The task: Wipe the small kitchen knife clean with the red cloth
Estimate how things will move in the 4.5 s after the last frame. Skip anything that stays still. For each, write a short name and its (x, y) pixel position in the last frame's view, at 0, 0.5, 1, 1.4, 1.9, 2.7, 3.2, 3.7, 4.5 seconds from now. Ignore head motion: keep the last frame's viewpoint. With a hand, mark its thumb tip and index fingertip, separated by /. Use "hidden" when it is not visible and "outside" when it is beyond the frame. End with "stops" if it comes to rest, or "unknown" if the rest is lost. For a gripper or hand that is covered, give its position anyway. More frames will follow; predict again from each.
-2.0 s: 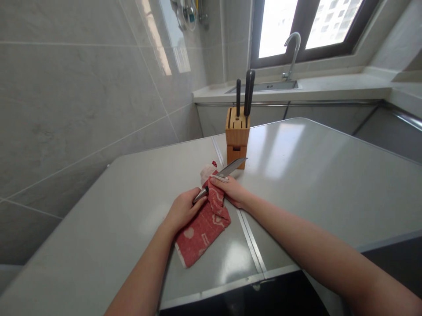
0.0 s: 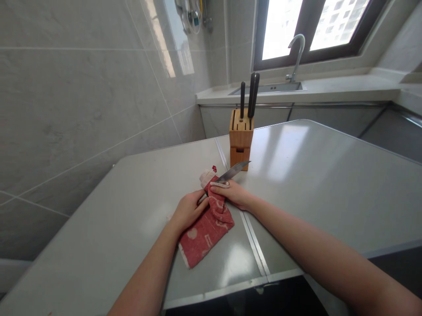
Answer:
left hand: (211, 198)/(210, 200) (211, 198)/(211, 200) (210, 197)/(207, 203) (209, 196)/(202, 204) (209, 197)/(204, 205) (210, 197)/(204, 204) (209, 197)/(205, 203) (206, 196)/(199, 203) (206, 196)/(202, 202)
right hand: (213, 189)/(211, 188) (212, 190)/(211, 189) (216, 183)/(215, 185) (221, 174)/(218, 178) (217, 180)/(216, 181) (215, 183)/(214, 184) (215, 186)/(214, 184) (220, 176)/(220, 178) (230, 166)/(224, 168)

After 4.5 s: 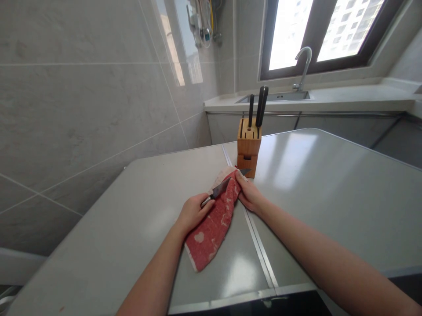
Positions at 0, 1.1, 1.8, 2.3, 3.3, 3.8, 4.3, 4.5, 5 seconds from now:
left hand: (213, 201)/(209, 207) (211, 201)/(206, 207) (212, 202)/(207, 208) (213, 202)/(209, 208) (215, 201)/(212, 205) (216, 203)/(218, 202) (217, 201)/(219, 202) (219, 203)/(222, 201) (219, 203)/(219, 205)
right hand: (238, 173)/(232, 174) (246, 169)/(235, 173) (240, 171)/(233, 174) (230, 179)/(227, 181) (219, 194)/(218, 194) (218, 198)/(219, 200) (219, 197)/(218, 195) stops

